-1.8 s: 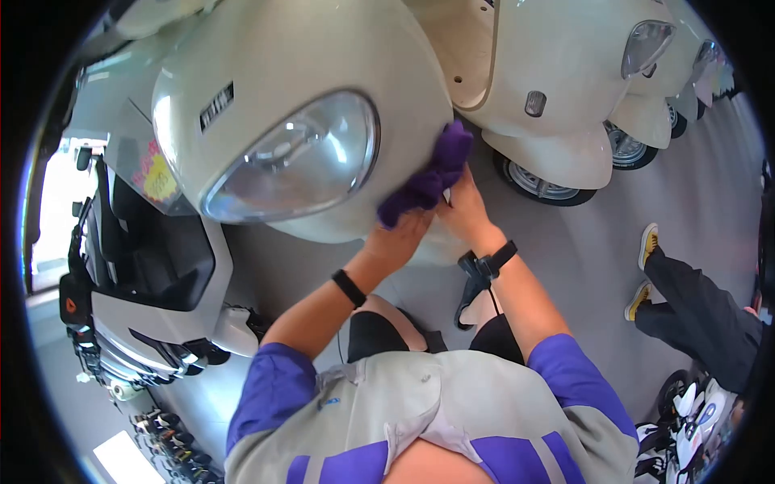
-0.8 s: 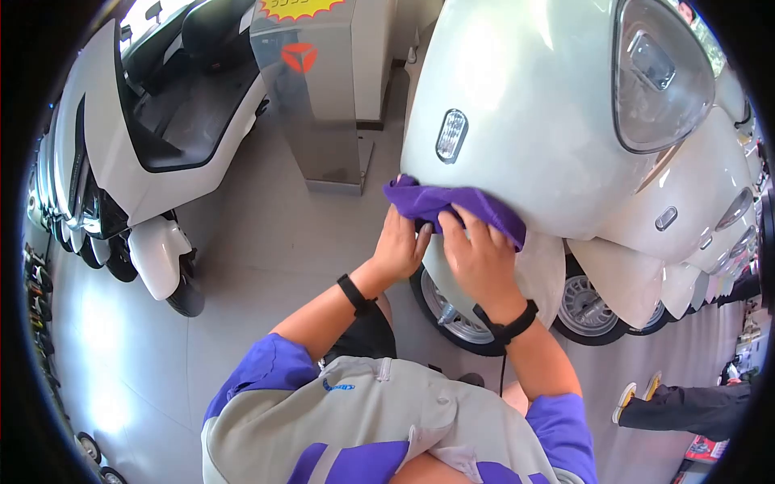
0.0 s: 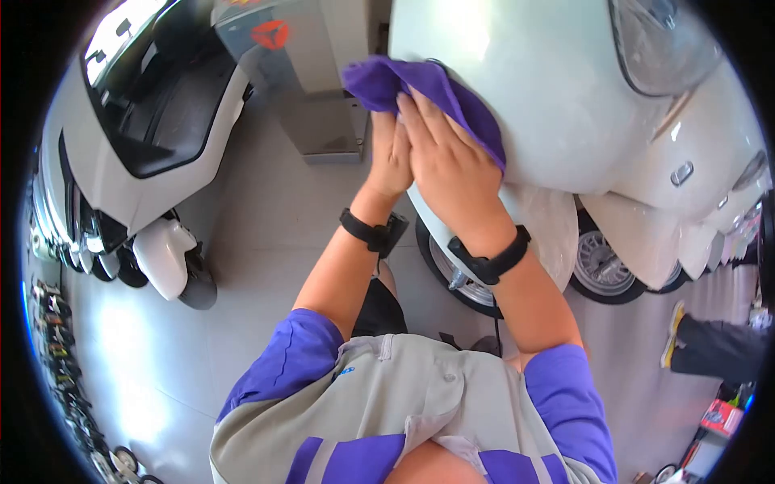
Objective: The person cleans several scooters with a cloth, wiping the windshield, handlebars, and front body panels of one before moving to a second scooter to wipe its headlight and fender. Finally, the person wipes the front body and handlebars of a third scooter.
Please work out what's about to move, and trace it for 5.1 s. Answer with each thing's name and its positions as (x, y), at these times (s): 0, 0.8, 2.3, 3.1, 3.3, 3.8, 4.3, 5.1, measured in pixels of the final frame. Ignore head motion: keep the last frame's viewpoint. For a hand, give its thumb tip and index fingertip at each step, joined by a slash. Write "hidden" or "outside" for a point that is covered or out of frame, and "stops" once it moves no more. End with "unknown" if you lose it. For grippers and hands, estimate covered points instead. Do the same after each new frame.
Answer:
purple cleaning cloth: (426, 94) (561, 209) (547, 212) (577, 258) (561, 228) (553, 279) (540, 270) (454, 210)
left hand: (417, 118)/(405, 84) (535, 246)/(554, 221) (518, 252)/(532, 220) (564, 276)/(580, 251) (575, 228)/(580, 198) (517, 307)/(537, 292) (535, 304)/(528, 276) (447, 221)/(436, 195)
right hand: (420, 135)/(407, 102) (563, 230)/(570, 211) (547, 235)/(560, 215) (571, 274)/(580, 249) (559, 214)/(554, 199) (539, 304)/(557, 279) (533, 303)/(531, 285) (454, 258)/(442, 226)

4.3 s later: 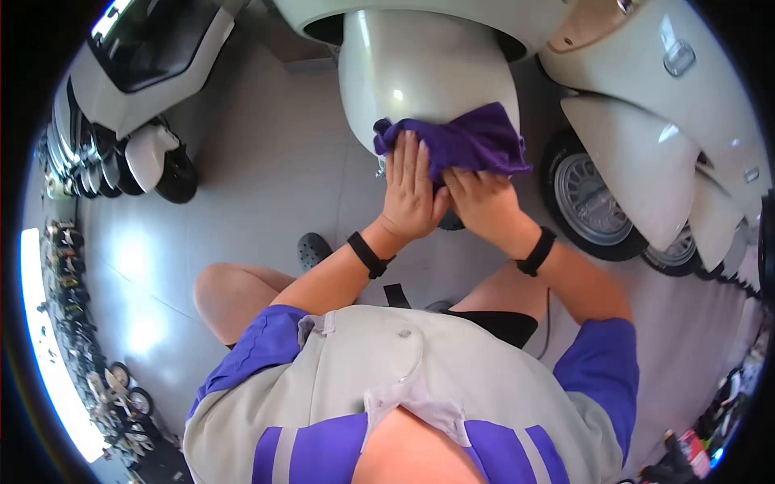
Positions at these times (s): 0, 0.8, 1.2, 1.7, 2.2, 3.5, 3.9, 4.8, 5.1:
purple cleaning cloth: (453, 145) (351, 75) (366, 86) (365, 102) (508, 99) (498, 93) (477, 152) (419, 85) (399, 91)
left hand: (446, 190)/(423, 143) (352, 91)/(346, 68) (380, 74)/(353, 40) (365, 99)/(370, 90) (496, 133)/(515, 85) (479, 127)/(506, 77) (423, 196)/(442, 159) (405, 138)/(391, 91) (394, 136)/(372, 97)
right hand: (449, 193)/(441, 165) (344, 122)/(331, 89) (373, 126)/(368, 100) (362, 149)/(349, 118) (496, 125)/(498, 104) (501, 105)/(513, 88) (455, 190)/(464, 165) (423, 126)/(432, 91) (394, 139)/(385, 104)

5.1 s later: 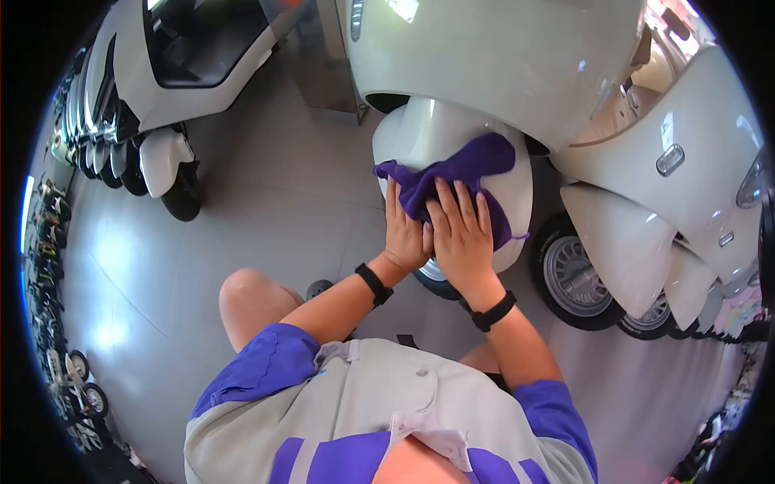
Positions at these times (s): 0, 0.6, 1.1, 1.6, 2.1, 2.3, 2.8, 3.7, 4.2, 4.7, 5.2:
purple cleaning cloth: (446, 177) (415, 174) (443, 156) (485, 195) (448, 68) (442, 43) (540, 49) (570, 57) outside hidden hidden
left hand: (431, 214)/(421, 176) (429, 211)/(414, 177) (426, 184)/(411, 144) (472, 191)/(473, 166) (440, 99)/(435, 52) (432, 72)/(424, 15) (536, 108)/(560, 54) (523, 82)/(571, 46) outside unknown
right hand: (434, 218)/(436, 187) (403, 212)/(394, 184) (435, 199)/(435, 172) (502, 201)/(501, 181) (480, 129)/(473, 104) (479, 103)/(467, 69) (561, 108)/(567, 75) (607, 87)/(613, 61) outside unknown

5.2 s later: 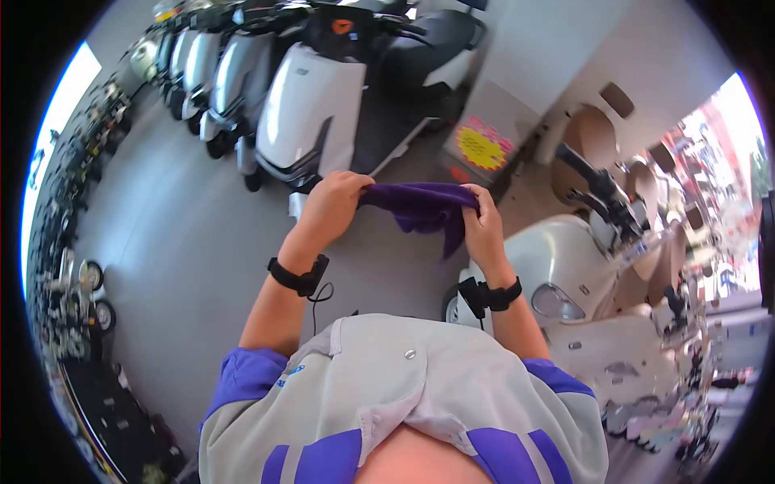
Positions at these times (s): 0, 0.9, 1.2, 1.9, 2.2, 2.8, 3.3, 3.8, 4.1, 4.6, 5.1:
purple cleaning cloth: (424, 208) (331, 1) (331, 33) (327, 29) (353, 17) (329, 11) (270, 12) outside (257, 11) (295, 57) (346, 70)
left hand: (362, 193)/(370, 183) (300, 7)/(306, 1) (308, 62)/(311, 59) (307, 53)/(310, 46) (337, 31)/(344, 27) (324, 12)/(327, 2) (256, 24)/(260, 12) (239, 2)/outside (243, 18)/(251, 11) (280, 69)/(291, 57) (334, 95)/(348, 83)
right hand: (464, 201)/(460, 188) (350, 14)/(352, 5) (327, 51)/(334, 38) (315, 47)/(327, 27) (353, 36)/(370, 23) (335, 3)/(342, 6) (277, 14)/(280, 8) outside (261, 11)/(260, 8) (294, 74)/(296, 61) (352, 84)/(361, 73)

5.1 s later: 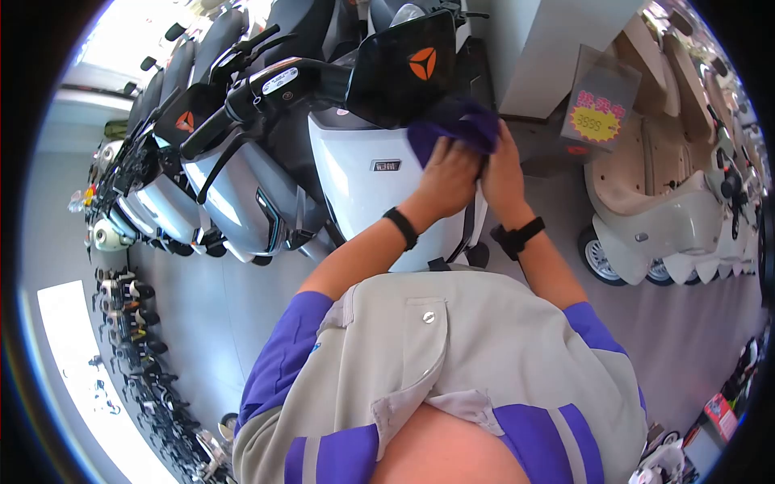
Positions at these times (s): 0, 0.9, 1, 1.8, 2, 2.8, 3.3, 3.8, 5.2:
purple cleaning cloth: (453, 128) (423, 136) (417, 144) (366, 177) (367, 194) (461, 186) (458, 222) (404, 198) (335, 217)
left hand: (469, 180)/(475, 151) (430, 182)/(429, 148) (401, 202)/(400, 169) (344, 227)/(343, 198) (347, 232)/(354, 206) (445, 220)/(463, 196) (444, 250)/(458, 235) (405, 244)/(400, 218) (344, 238)/(336, 223)
right hand: (486, 152)/(486, 127) (440, 155)/(440, 125) (415, 184)/(412, 158) (347, 219)/(337, 196) (372, 227)/(358, 206) (455, 212)/(474, 186) (449, 240)/(469, 224) (411, 233)/(405, 211) (335, 239)/(336, 225)

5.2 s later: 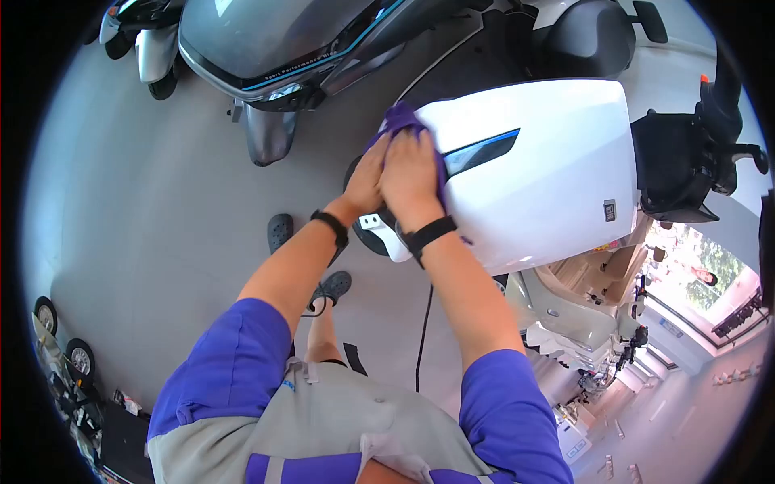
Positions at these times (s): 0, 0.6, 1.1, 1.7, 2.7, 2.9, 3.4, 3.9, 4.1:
purple cleaning cloth: (409, 131) (487, 143) (449, 255) (448, 259) (461, 181) (463, 153) (510, 131) (530, 163) (551, 122)
left hand: (396, 168)/(396, 136) (458, 187)/(474, 151) (443, 284)/(454, 268) (446, 267)/(453, 273) (416, 213)/(428, 178) (414, 167)/(442, 139) (453, 140)/(490, 123) (478, 182)/(510, 161) (504, 120)/(532, 102)
right hand: (388, 160)/(397, 140) (472, 185)/(488, 152) (469, 281)/(460, 270) (433, 269)/(428, 258) (442, 232)/(446, 206) (452, 201)/(461, 171) (502, 178)/(521, 151) (518, 219)/(536, 192) (539, 171)/(550, 140)

